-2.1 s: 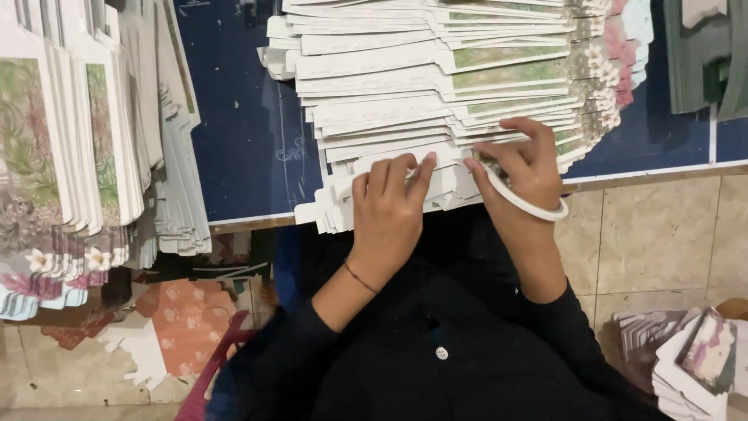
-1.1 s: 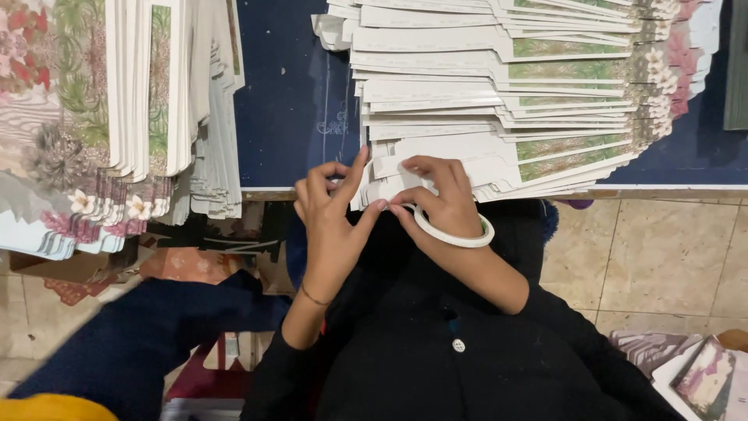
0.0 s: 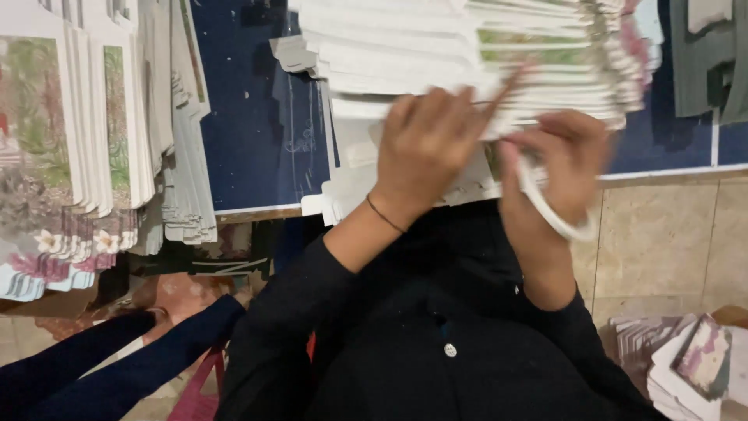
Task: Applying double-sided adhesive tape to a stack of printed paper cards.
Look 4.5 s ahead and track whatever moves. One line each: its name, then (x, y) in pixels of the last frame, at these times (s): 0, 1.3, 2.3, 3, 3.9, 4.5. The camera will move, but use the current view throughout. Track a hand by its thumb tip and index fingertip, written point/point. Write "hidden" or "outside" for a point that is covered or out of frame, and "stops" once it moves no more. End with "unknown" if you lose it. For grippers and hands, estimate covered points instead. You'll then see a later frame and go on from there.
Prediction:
white double-sided tape roll: (552, 205) (424, 238) (578, 210) (525, 193) (651, 89) (653, 63)
fanned stack of floral printed cards: (473, 76) (457, 96) (469, 73) (461, 79) (449, 93) (449, 93)
left hand: (466, 94)/(510, 78) (361, 217)/(340, 167) (517, 105)/(546, 92) (418, 132)/(436, 121) (422, 111)/(412, 11) (423, 113)/(411, 6)
right hand: (509, 136)/(512, 138) (367, 211)/(373, 212) (530, 131)/(544, 140) (471, 153)/(468, 133) outside/(578, 3) outside

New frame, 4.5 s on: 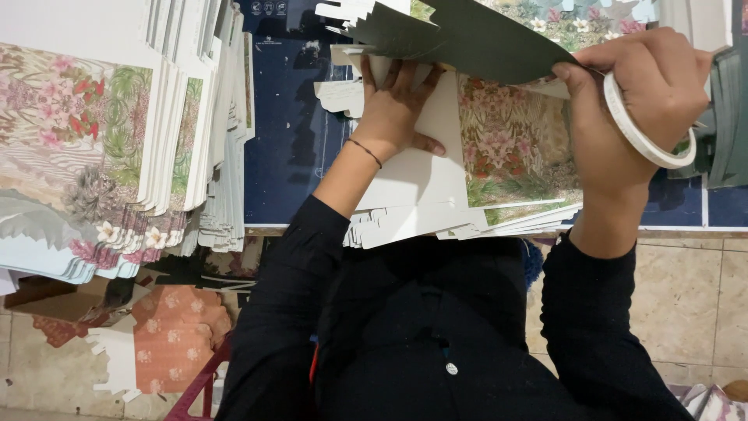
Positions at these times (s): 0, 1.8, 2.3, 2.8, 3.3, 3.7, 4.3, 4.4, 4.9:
white double-sided tape roll: (644, 131) (679, 89) (661, 131) (639, 142) (648, 138) (641, 137) (662, 134) (660, 134) (671, 136)
floral card with dark green back: (491, 41) (506, 37) (499, 50) (489, 57) (499, 54) (485, 57) (495, 59) (496, 59) (511, 59)
left hand: (443, 155)/(440, 66) (450, 152)/(444, 59) (451, 149)/(423, 61) (446, 148)/(424, 61) (450, 144)/(414, 63) (450, 145)/(412, 63) (451, 143)/(411, 59) (451, 143)/(411, 60) (446, 137)/(399, 56)
right hand: (559, 51)/(580, 57) (595, 3)/(607, 9) (564, 41)/(607, 58) (554, 57)/(580, 69) (552, 55)/(588, 70) (546, 50)/(578, 66) (558, 50)/(599, 64) (555, 52)/(597, 63) (571, 49)/(611, 60)

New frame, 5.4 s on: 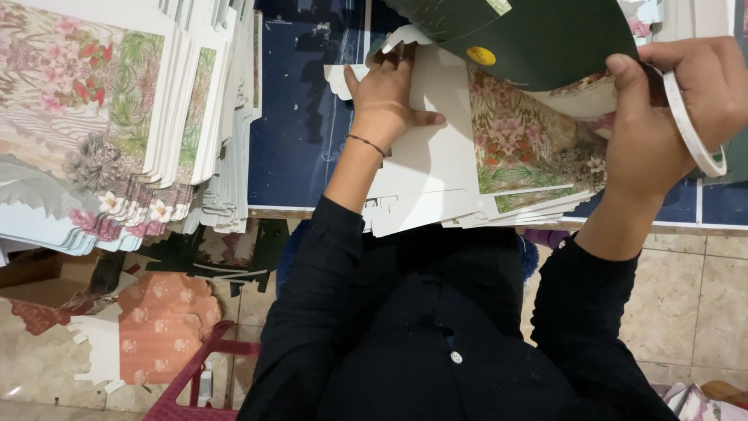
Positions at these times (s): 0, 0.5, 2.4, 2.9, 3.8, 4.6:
white double-sided tape roll: (691, 129) (677, 130) hidden (527, 170) (547, 181) (544, 195)
floral card with dark green back: (538, 42) (531, 41) (687, 53) (498, 60) (172, 192) hidden
fanned stack of floral printed cards: (479, 134) (474, 136) (486, 116) (488, 144) (497, 132) (492, 111)
left hand: (446, 120)/(405, 55) (411, 83)/(400, 52) (335, 67)/outside (349, 48)/outside (247, 43)/(225, 33) (338, 19)/outside
right hand: (606, 41)/(639, 54) (596, 54)/(630, 61) (725, 166)/outside (471, 149)/(481, 135) (495, 158)/(504, 157) (499, 156)/(505, 157)

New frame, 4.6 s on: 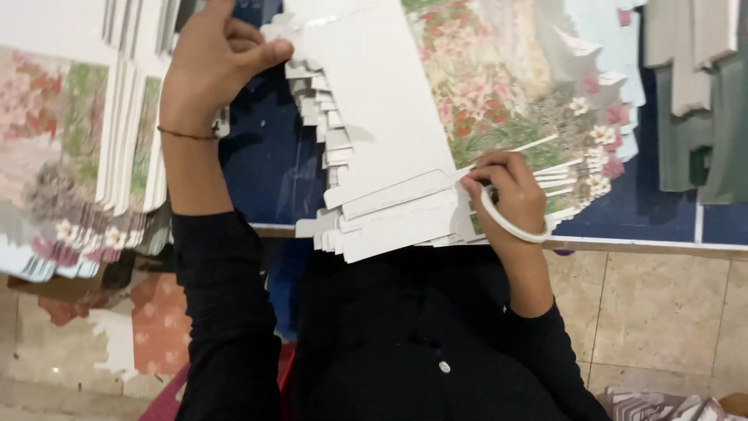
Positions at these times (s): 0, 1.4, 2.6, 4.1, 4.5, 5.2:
white double-sided tape roll: (512, 219) (501, 221) (497, 225) (514, 260) (479, 222) (469, 188)
left hand: (285, 39)/outside (424, 175)/(424, 161) (410, 209)/(411, 196) (380, 139)/(374, 116) (347, 78)/(281, 31) (308, 97)/(216, 58)
right hand: (466, 175)/(472, 177) (459, 174)/(463, 178) (458, 173)/(463, 180) (472, 199)/(477, 200) (435, 170)/(439, 170) (417, 148)/(429, 130)

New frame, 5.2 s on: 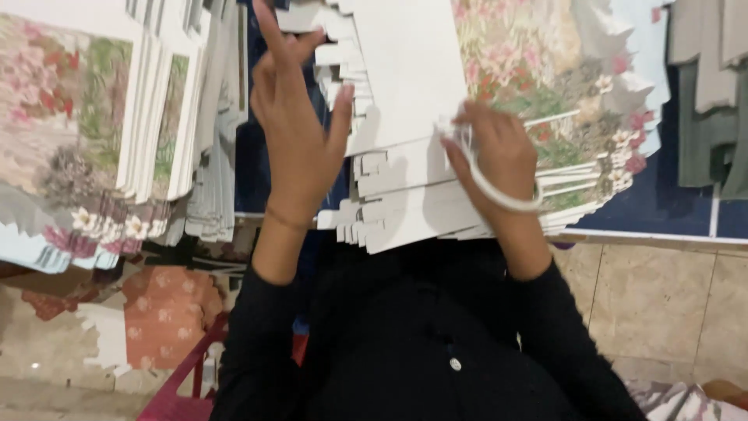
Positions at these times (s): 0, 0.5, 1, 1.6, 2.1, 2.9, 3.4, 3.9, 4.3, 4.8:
white double-sided tape roll: (499, 179) (529, 230) (489, 277) (444, 283) (532, 260) (543, 250) (554, 237) (541, 233) (530, 222) (508, 267)
fanned stack of floral printed cards: (479, 123) (481, 152) (481, 152) (481, 152) (481, 152) (481, 152) (481, 148) (481, 135) (486, 139) (482, 143)
left hand: (346, 81)/(265, 33) (413, 252)/(398, 209) (376, 229)/(361, 194) (373, 248)/(336, 198) (375, 244)/(344, 198) (473, 244)/(490, 186) (475, 160)/(511, 155) (443, 136)/(498, 133) (426, 190)/(462, 171) (445, 203)/(465, 184)
right hand: (446, 137)/(459, 119) (477, 177)/(484, 170) (431, 239)/(436, 236) (382, 244)/(390, 247) (466, 219)/(479, 221) (489, 213)/(501, 213) (509, 181)/(517, 194) (494, 176)/(497, 179) (484, 183)/(485, 183) (467, 213)/(471, 211)

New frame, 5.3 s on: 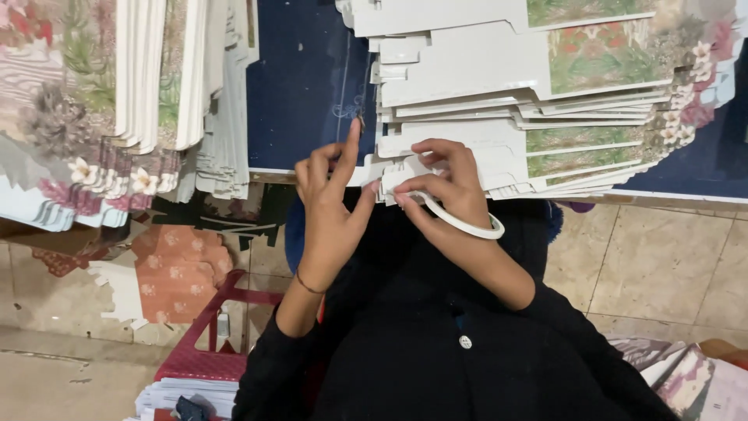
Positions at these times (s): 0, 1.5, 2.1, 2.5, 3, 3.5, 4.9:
white double-sided tape roll: (462, 219) (576, 191) (558, 227) (473, 225) (592, 198) (650, 197) (472, 227)
fanned stack of floral printed cards: (532, 88) (543, 86) (543, 92) (543, 92) (543, 92) (549, 86) (539, 94)
left hand: (374, 180)/(355, 123) (454, 153)/(499, 128) (431, 169)/(469, 139) (398, 199)/(379, 136) (402, 197)/(396, 134) (511, 107)/(598, 76) (392, 196)/(388, 138)
right hand: (399, 187)/(401, 186) (525, 139)/(534, 133) (499, 176)/(506, 172) (412, 196)/(418, 195) (525, 165)/(544, 167) (581, 129)/(596, 140) (414, 198)/(418, 197)

